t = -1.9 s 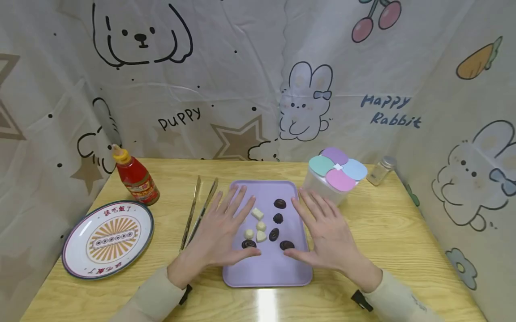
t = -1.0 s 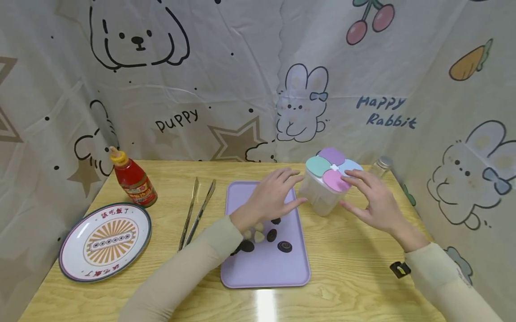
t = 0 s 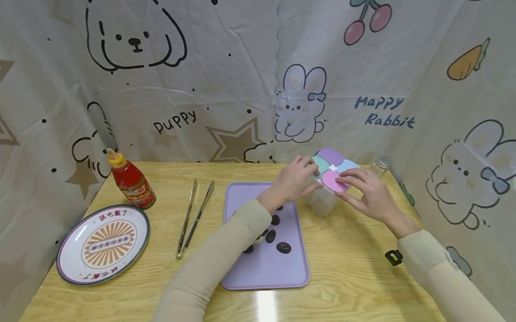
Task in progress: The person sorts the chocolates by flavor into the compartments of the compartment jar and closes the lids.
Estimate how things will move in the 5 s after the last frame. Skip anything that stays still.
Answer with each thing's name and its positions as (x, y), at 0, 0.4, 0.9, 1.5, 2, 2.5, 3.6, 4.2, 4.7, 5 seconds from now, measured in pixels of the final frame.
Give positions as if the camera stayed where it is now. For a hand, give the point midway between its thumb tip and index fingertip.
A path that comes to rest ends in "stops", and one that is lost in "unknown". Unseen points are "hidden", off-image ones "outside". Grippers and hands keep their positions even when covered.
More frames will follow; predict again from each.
pink jar lid: (335, 182) (335, 181) (337, 178) (340, 169) (340, 165) stops
metal tongs: (195, 213) (195, 213) (195, 213) (195, 213) (195, 213) (195, 213) (196, 210) (200, 208) (193, 203) (194, 202)
left hand: (318, 180) (318, 181) (318, 181) (318, 181) (318, 181) (283, 183) (195, 213) (200, 215) (190, 210) (188, 208)
right hand: (335, 187) (335, 186) (338, 181) (347, 173) (347, 164) stops

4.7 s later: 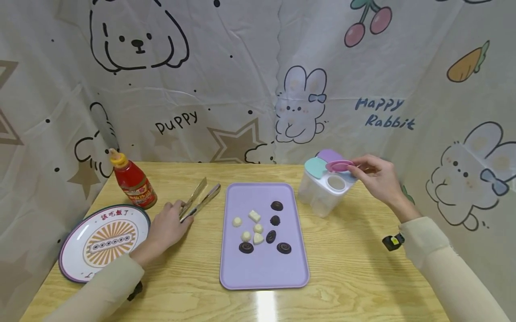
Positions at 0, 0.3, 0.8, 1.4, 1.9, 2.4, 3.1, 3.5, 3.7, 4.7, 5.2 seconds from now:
metal tongs: (194, 203) (195, 201) (202, 203) (206, 226) (211, 245) (216, 250) (222, 250) (225, 247) (225, 247) (267, 213) (298, 188)
dark swirl chocolate: (246, 248) (246, 248) (246, 248) (246, 248) (246, 248) (246, 248) (249, 253) (248, 246) (248, 246) (289, 212) (319, 189)
left hand: (191, 210) (189, 208) (192, 211) (195, 231) (201, 245) (206, 249) (210, 251) (211, 249) (211, 249) (251, 215) (278, 191)

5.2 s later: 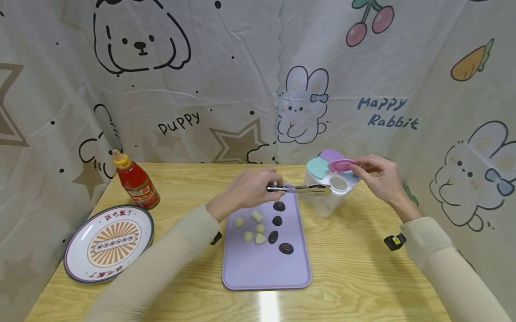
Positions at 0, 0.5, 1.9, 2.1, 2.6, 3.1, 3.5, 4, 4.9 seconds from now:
metal tongs: (299, 189) (317, 177) (315, 175) (307, 177) (275, 198) (265, 220) (261, 236) (262, 243) (263, 239)
dark swirl chocolate: (321, 190) (336, 178) (324, 211) stops
left hand: (280, 192) (298, 176) (297, 176) (288, 177) (263, 199) (251, 219) (249, 234) stops

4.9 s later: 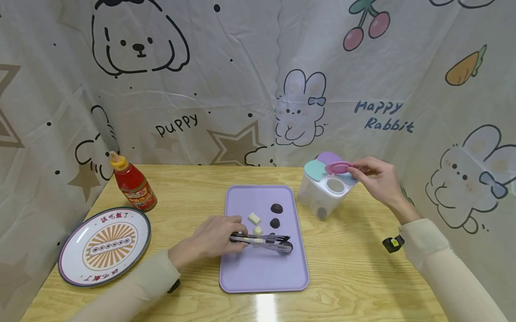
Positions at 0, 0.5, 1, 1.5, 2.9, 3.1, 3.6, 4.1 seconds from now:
metal tongs: (261, 241) (269, 221) (296, 195) (311, 177) (303, 182) (291, 186) (266, 205) (246, 228)
dark swirl chocolate: (285, 246) (295, 223) (322, 199) (336, 178) (319, 208) stops
left hand: (247, 240) (254, 221) (278, 197) (294, 178) (285, 183) (275, 188) (252, 206) (233, 228)

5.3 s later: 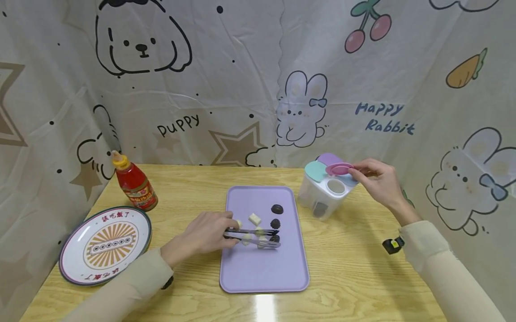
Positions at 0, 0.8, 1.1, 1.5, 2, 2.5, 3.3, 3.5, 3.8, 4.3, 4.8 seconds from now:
metal tongs: (252, 237) (257, 239) (258, 238) (258, 232) (273, 211) (302, 186) (317, 179) (316, 178) (310, 180) (284, 186) (263, 195)
dark oval chocolate: (274, 240) (279, 242) (278, 241) (279, 234) (295, 213) (326, 188) (338, 180) (322, 206) (322, 206) (322, 206) hidden
left hand: (238, 236) (243, 238) (242, 238) (243, 232) (257, 211) (284, 187) (300, 177) (299, 178) (293, 181) (269, 188) (251, 197)

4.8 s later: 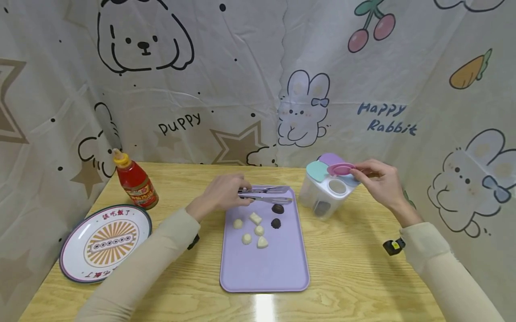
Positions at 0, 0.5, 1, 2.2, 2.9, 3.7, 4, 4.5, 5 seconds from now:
metal tongs: (264, 194) (261, 203) (261, 205) (258, 202) (275, 187) (315, 177) (317, 178) (316, 177) (307, 181)
dark rounded chocolate: (277, 208) (277, 208) (278, 208) (277, 202) (297, 187) (337, 178) (338, 179) (324, 207) (324, 207)
left hand: (252, 196) (249, 204) (248, 205) (246, 203) (260, 190) (297, 178) (301, 178) (299, 179) (289, 181)

